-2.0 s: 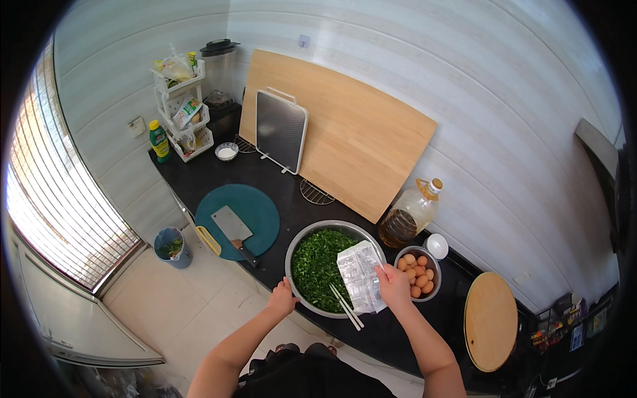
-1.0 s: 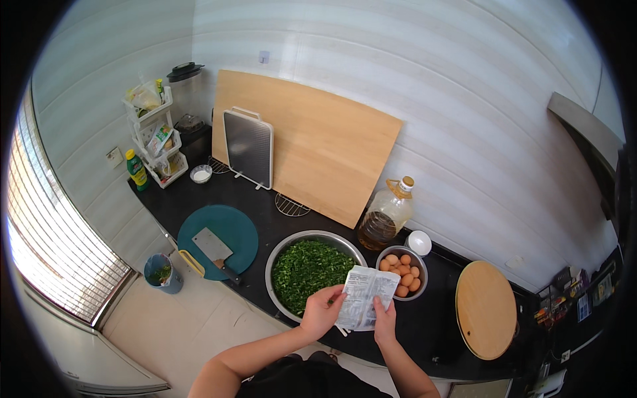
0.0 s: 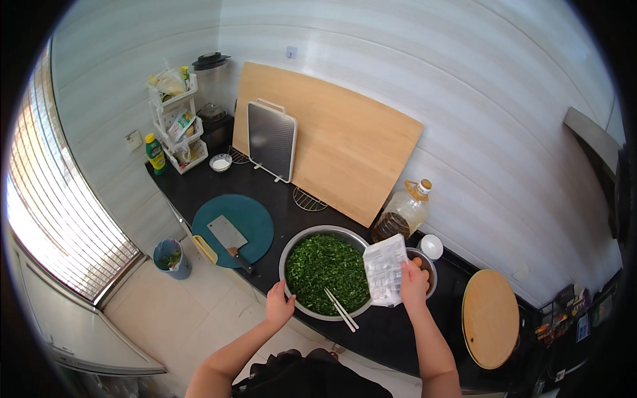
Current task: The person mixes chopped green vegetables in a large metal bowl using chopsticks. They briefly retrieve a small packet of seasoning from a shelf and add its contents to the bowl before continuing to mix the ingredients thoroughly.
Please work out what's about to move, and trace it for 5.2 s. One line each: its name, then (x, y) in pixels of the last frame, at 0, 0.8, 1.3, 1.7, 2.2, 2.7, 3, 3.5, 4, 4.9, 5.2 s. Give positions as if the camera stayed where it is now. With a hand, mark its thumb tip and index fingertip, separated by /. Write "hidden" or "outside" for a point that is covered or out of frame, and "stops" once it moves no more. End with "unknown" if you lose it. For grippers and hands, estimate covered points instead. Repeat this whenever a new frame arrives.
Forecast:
silver-white seasoning packet: (385, 271) (362, 263) (359, 275) (361, 273) (360, 274) (380, 270) (387, 276) (389, 285) (389, 290) (343, 293) (335, 283)
left hand: (297, 297)/(285, 280) (302, 309)/(281, 283) (337, 292)/(341, 270) (344, 301)/(348, 273) (344, 299)/(346, 273) (315, 295)/(320, 277) (307, 300)/(312, 284) (292, 301)/(297, 287) (280, 303)/(284, 288) (284, 304)/(291, 293) (311, 295)/(318, 280)
right hand: (404, 265)/(402, 263) (377, 253)/(375, 252) (374, 271)/(373, 266) (376, 269)/(374, 264) (379, 268)/(377, 263) (394, 264)/(392, 263) (399, 270)/(398, 270) (405, 281)/(404, 277) (402, 286)/(401, 284) (360, 289)/(358, 287) (349, 286)/(348, 280)

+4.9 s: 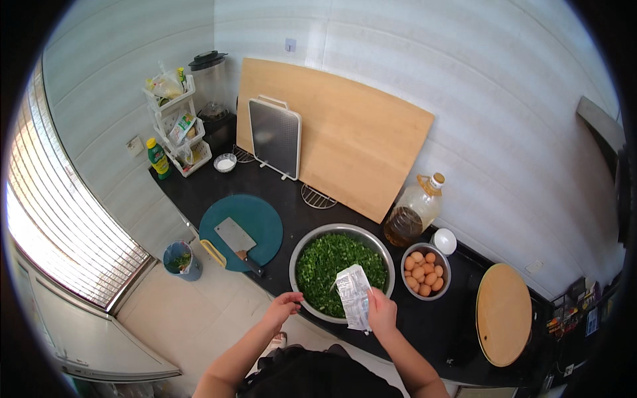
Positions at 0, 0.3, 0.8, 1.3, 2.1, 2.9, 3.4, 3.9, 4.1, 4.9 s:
silver-white seasoning packet: (355, 297) (346, 287) (349, 281) (354, 272) (355, 279) (383, 346) (219, 309) (156, 283) (155, 279) (269, 284)
left hand: (296, 308)/(303, 295) (322, 298)/(330, 282) (333, 297)/(347, 271) (334, 282)/(349, 268) (337, 271)/(344, 262) (364, 340)/(373, 333) (212, 316)/(212, 309) (156, 292)/(156, 288) (153, 289)/(153, 285) (251, 285)/(252, 265)
right hand: (372, 292)/(370, 289) (361, 289)/(360, 283) (364, 282)/(364, 276) (366, 272)/(366, 269) (366, 295)/(375, 285) (395, 355)/(422, 339) (231, 311)/(227, 278) (158, 284)/(150, 246) (155, 278)/(151, 240) (285, 293)/(290, 281)

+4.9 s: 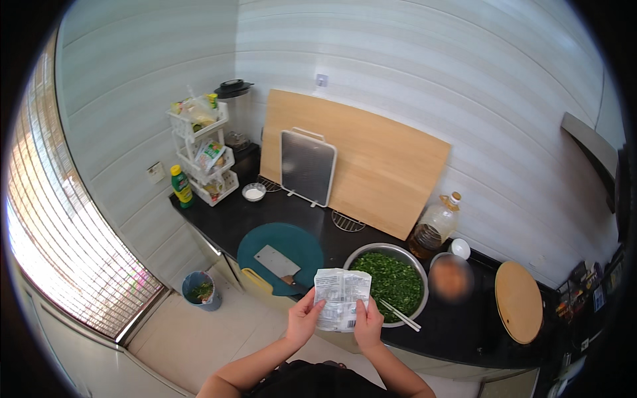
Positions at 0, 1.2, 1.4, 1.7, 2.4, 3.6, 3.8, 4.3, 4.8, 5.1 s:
silver-white seasoning packet: (341, 298) (439, 290) (446, 285) (449, 283) (409, 268) (426, 280) (413, 288) (437, 303) (441, 300) (414, 306)
left hand: (324, 303)/(321, 285) (355, 319)/(345, 300) (355, 319)/(345, 300) (355, 320)/(346, 300) (355, 320)/(348, 303) (353, 321)/(346, 302) stops
right hand: (358, 304)/(360, 293) (455, 281)/(454, 275) (458, 278)/(457, 274) (464, 275)/(463, 271) (423, 259)/(420, 255) (440, 272)/(437, 270) (429, 281)/(427, 278) (452, 294)/(450, 291) (456, 293)/(453, 290) (427, 297)/(424, 294)

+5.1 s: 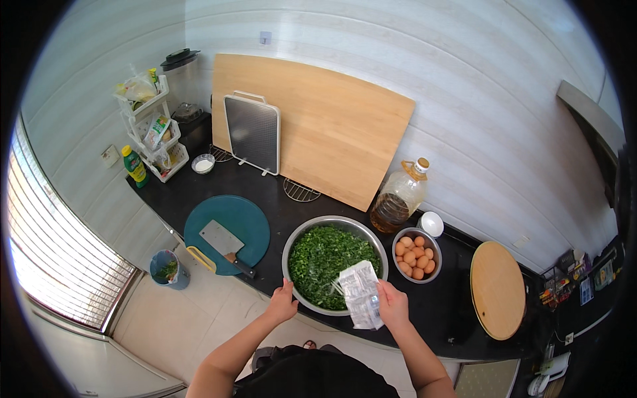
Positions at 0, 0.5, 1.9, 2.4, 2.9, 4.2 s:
silver-white seasoning packet: (361, 295) (333, 244) (337, 248) (354, 188) (362, 198) (362, 195)
pair of white chopsticks: (352, 302) (352, 302) (352, 302) (352, 302) (352, 302) (363, 275)
left hand: (296, 303)/(290, 282) (293, 299)/(291, 282) (317, 259)/(322, 253) (264, 249)/(263, 237) (246, 263)/(246, 252) (296, 284)/(278, 271)
right hand: (378, 286)/(376, 281) (355, 243)/(355, 237) (352, 278)/(349, 285) (369, 207)/(367, 207) (370, 224)/(376, 214) (378, 271)/(375, 272)

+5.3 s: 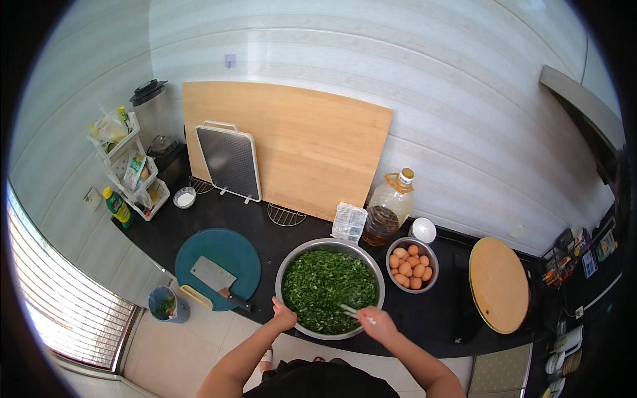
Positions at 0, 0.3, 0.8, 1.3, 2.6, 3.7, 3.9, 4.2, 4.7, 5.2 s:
pair of white chopsticks: (357, 314) (349, 290) (336, 307) (368, 286) (356, 298) (374, 276) (349, 291) (368, 270) (358, 272) (337, 277)
right hand: (363, 314)/(363, 315) (355, 289)/(353, 291) (346, 309)/(342, 307) (368, 284)/(367, 284) (358, 296)/(357, 297) (378, 273)/(372, 274) (357, 287)/(353, 287) (374, 271)/(369, 271) (364, 273)/(360, 275) (342, 275)/(339, 278)

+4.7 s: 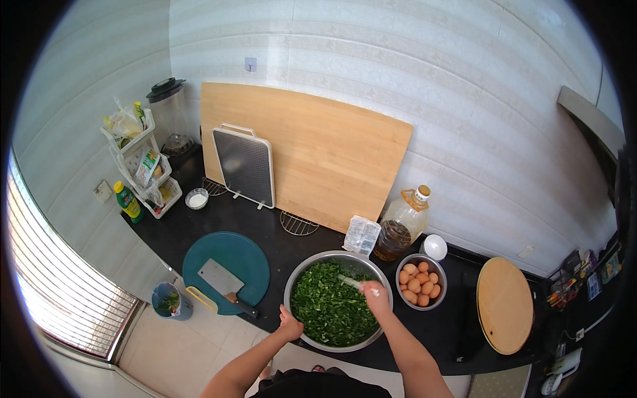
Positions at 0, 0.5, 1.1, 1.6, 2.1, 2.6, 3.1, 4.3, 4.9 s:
pair of white chopsticks: (358, 285) (338, 289) (351, 282) (355, 318) (359, 291) (366, 298) (353, 310) (347, 339) (326, 319)
right hand: (364, 286)/(360, 288) (342, 288)/(338, 291) (362, 276)/(353, 280) (361, 316)/(358, 318) (354, 291)/(352, 290) (363, 300)/(361, 298) (357, 311)/(354, 311) (352, 339)/(348, 337) (329, 322)/(326, 320)

